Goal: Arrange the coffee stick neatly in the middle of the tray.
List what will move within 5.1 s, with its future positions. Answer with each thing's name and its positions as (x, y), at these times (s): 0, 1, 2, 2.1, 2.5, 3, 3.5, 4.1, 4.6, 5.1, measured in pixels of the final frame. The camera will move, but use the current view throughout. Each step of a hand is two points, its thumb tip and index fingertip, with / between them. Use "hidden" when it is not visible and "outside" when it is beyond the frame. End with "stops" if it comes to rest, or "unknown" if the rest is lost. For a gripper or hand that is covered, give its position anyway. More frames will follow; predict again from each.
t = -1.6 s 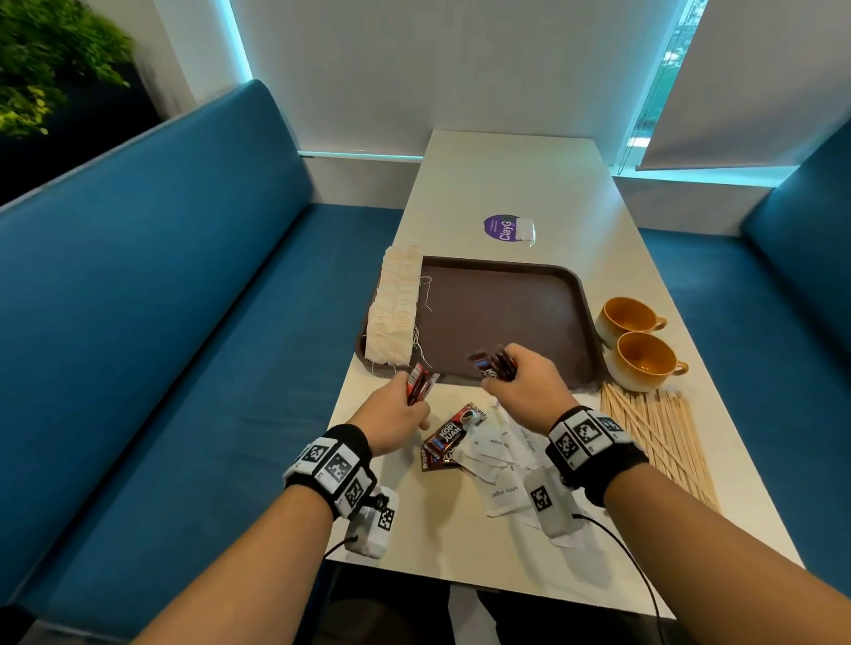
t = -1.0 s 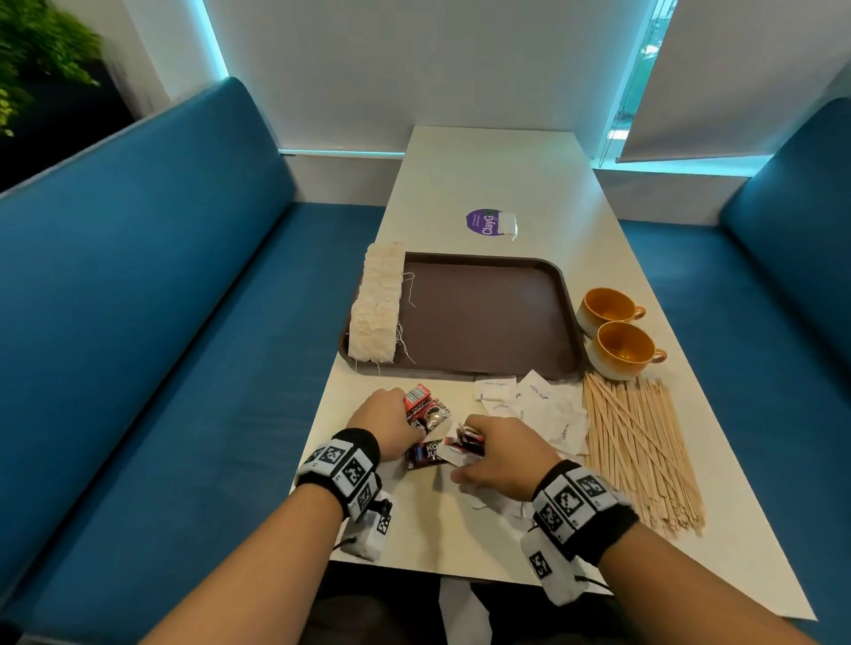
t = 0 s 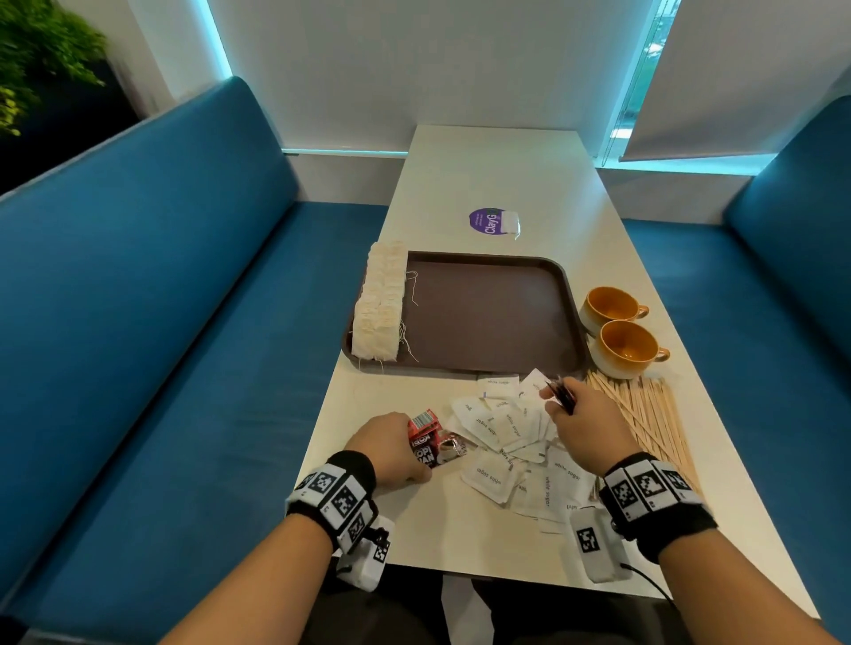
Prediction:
bunch of red and black coffee sticks: (425, 436) (404, 408) (436, 416) (432, 413) (426, 416) (421, 421) (398, 419) (395, 414) (379, 422) (371, 419)
small bunch of dark coffee sticks: (564, 396) (512, 396) hidden hidden hidden hidden hidden hidden hidden hidden
red and black coffee stick: hidden hidden hidden hidden (459, 405) (457, 403) (492, 415) (461, 408) (474, 363) (452, 267)
left hand: (428, 474)/(416, 443) (441, 421)/(430, 417) (462, 421)/(471, 406) (449, 418)/(464, 403) (454, 427)/(459, 411) (455, 429)/(460, 416) (436, 425)/(425, 402) (436, 412)/(420, 400) (406, 403)/(404, 400) (401, 408)/(398, 414)
right hand: (550, 400)/(543, 395) (498, 425)/(486, 396) (450, 384)/(437, 384) (461, 379)/(451, 375) (462, 418)/(464, 413) (473, 421)/(461, 413) (495, 409)/(496, 393) (478, 421)/(481, 396) (496, 366)/(491, 341) (464, 275)/(468, 263)

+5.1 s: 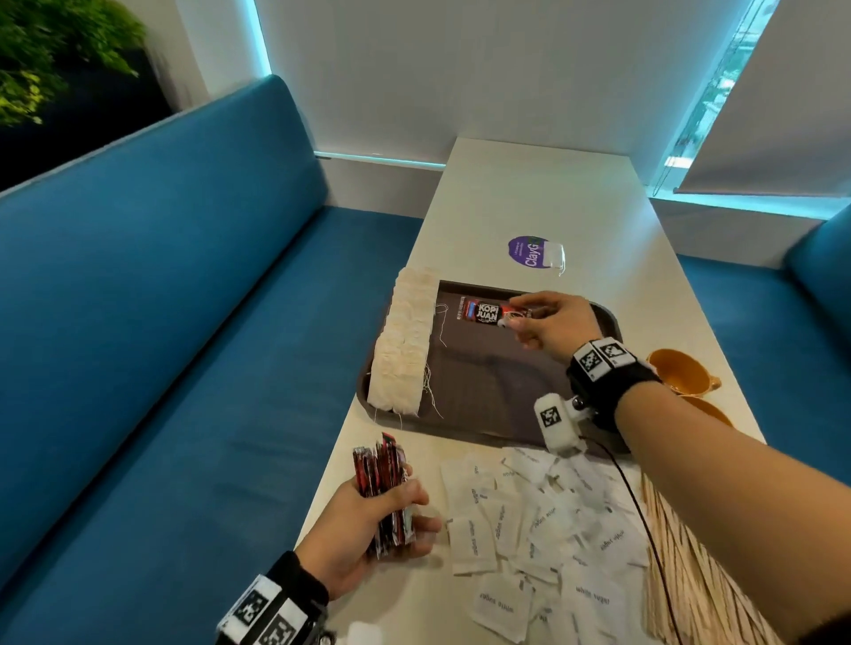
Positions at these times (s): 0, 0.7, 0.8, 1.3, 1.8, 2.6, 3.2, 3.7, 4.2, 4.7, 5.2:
bunch of red and black coffee sticks: (384, 495) (386, 487) (386, 487) (383, 480) (384, 499) (419, 545) (395, 533) (367, 518) (368, 513) (369, 498) (368, 504)
red and black coffee stick: (492, 313) (462, 291) stops
red and black coffee stick: hidden hidden hidden hidden hidden (476, 509) (476, 522) (501, 363) (470, 300) stops
left hand: (421, 488)/(415, 487) (428, 498)/(420, 484) (429, 496)/(418, 491) (426, 497)/(420, 483) (416, 525)/(429, 501) (473, 549)/(466, 522) (437, 515)/(438, 512) (404, 520)/(406, 513) (407, 522)/(417, 522) (412, 520)/(415, 514) (403, 517)/(412, 508)
right hand: (507, 324)/(512, 309) (473, 296)/(482, 288) (471, 295)/(482, 286) (473, 292)/(484, 277) (501, 337)/(500, 326) (488, 546)/(493, 533) (509, 538)/(511, 510) (519, 378)/(532, 356) (479, 307)/(489, 295) (474, 304)/(495, 293) (471, 297)/(498, 295)

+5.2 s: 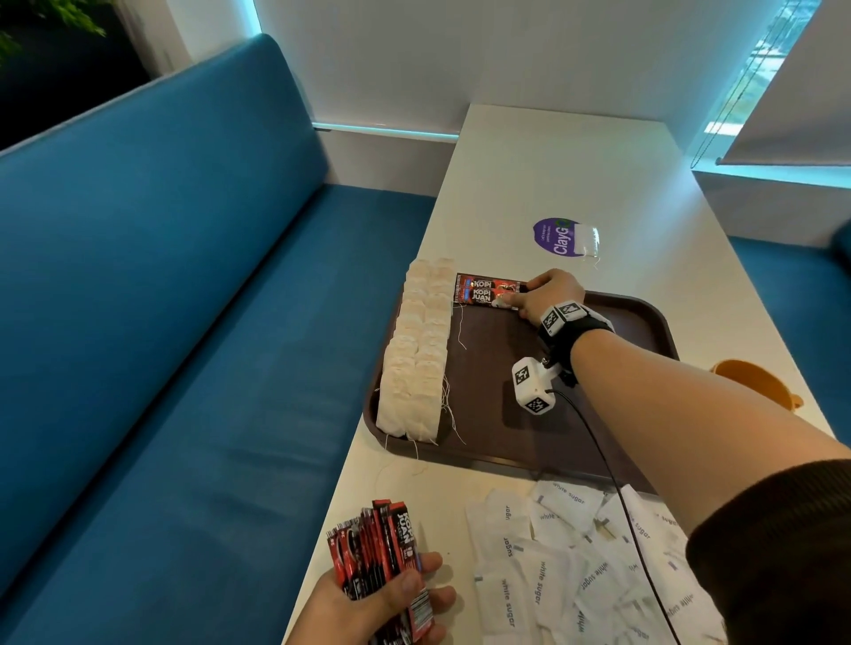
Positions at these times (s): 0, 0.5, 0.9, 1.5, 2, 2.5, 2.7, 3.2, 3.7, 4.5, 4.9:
bunch of red and black coffee sticks: (380, 569) (384, 582) (398, 599) (389, 627) (377, 613) (373, 614) (374, 613) (386, 613) (363, 597) (370, 594) (370, 592)
red and black coffee stick: hidden hidden hidden (479, 616) (478, 642) (508, 623) (499, 619) outside (458, 592) (509, 312) (500, 311)
left hand: (425, 591)/(433, 569) (428, 602)/(434, 574) (437, 633)/(435, 599) outside/(429, 610) outside/(420, 584) (407, 604)/(412, 611) (406, 602)/(413, 603) outside/(428, 607) (408, 605)/(413, 575) (424, 633)/(415, 604) unknown
right hand: (494, 294)/(526, 291) (550, 352)/(559, 348) (509, 589)/(512, 581) (500, 615)/(508, 573) outside outside/(510, 607) (511, 639)/(513, 554) outside (490, 627)/(500, 586) (528, 326)/(539, 309) unknown

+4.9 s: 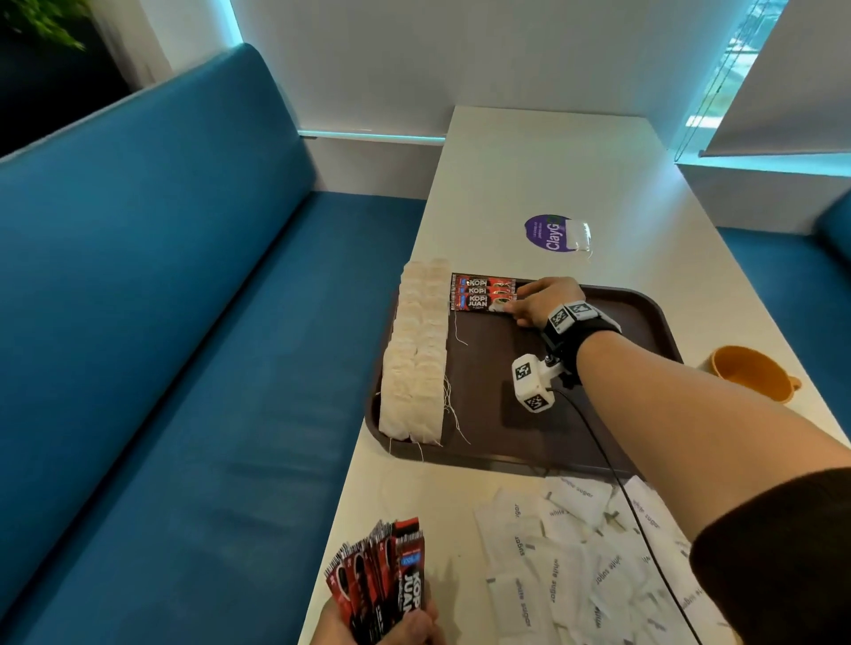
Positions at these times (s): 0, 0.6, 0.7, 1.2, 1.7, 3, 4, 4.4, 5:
bunch of red and black coffee sticks: (383, 599) (383, 595) (383, 595) (398, 612) (390, 616) (384, 605) (383, 604) (382, 607) (401, 592)
red and black coffee stick: hidden hidden hidden (430, 583) (470, 615) (514, 398) (482, 313) stops

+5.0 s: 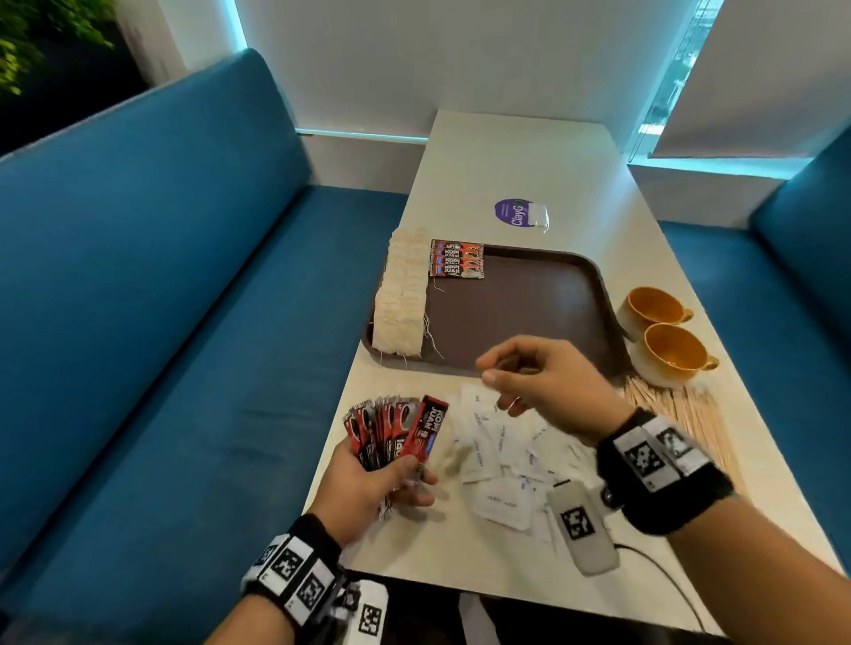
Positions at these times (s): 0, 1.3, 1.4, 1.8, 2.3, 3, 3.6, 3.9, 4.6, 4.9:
bunch of red and black coffee sticks: (390, 442) (377, 444) (375, 443) (375, 442) (371, 439) (375, 435) (375, 437) (374, 441) (385, 443) (377, 437)
red and black coffee stick: (424, 432) (465, 456) (464, 456) (440, 468) (447, 434) (470, 280) (455, 280) stops
red and black coffee stick: hidden hidden hidden hidden hidden hidden hidden hidden (431, 443) (443, 461)
left hand: (415, 461)/(410, 448) (407, 449)/(405, 436) (407, 443)/(404, 433) (413, 458)/(403, 427) (405, 446)/(396, 422) (405, 447)/(407, 425) (405, 453)/(407, 419) (411, 453)/(409, 438) (418, 459)/(413, 441) (411, 448)/(405, 435)
right hand: (485, 379)/(482, 369) (467, 460)/(483, 415) (464, 457)/(475, 419) (446, 466)/(444, 447) (473, 441)/(480, 420) (483, 280)/(490, 271) (466, 280)/(474, 272) (468, 276)/(479, 269) (447, 426)/(442, 399) (460, 467)/(459, 452)

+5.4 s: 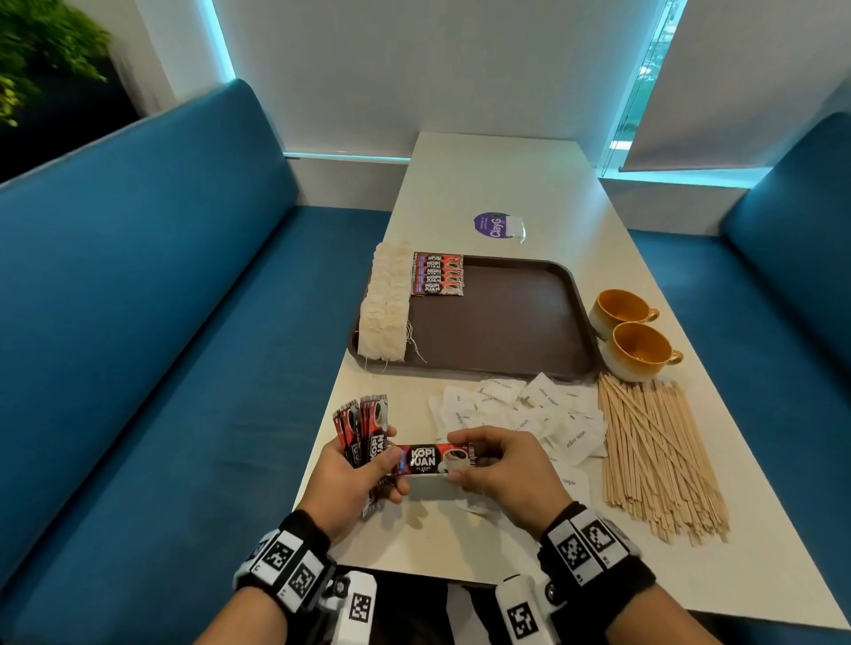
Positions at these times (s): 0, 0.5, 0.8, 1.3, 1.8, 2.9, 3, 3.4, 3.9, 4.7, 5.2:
bunch of red and black coffee sticks: (364, 442) (360, 441) (360, 437) (360, 432) (360, 433) (359, 437) (357, 437) (358, 438) (347, 435) (344, 425) (346, 425)
red and black coffee stick: (433, 459) (457, 365) (463, 296) (438, 289) stops
red and black coffee stick: hidden hidden hidden hidden hidden (418, 441) (424, 446) (431, 468) (443, 430) (438, 298) (436, 302)
left hand: (398, 451)/(391, 436) (389, 457)/(390, 420) (393, 446)/(392, 416) (396, 442)/(392, 418) (392, 443)/(391, 417) (395, 451)/(388, 432) (394, 452)/(387, 437) (407, 448)/(388, 436) (396, 450)/(373, 428) (372, 430)/(368, 410) (381, 437)/(370, 419)
right hand: (450, 482)/(450, 445) (482, 384)/(479, 356) (477, 300)/(478, 285) (450, 290)/(449, 280) (445, 297)/(450, 287) (438, 430)/(427, 410) (445, 440)/(438, 424) (460, 476)/(455, 462) (481, 441)/(476, 420) (462, 302)/(462, 292) (454, 305)/(459, 296)

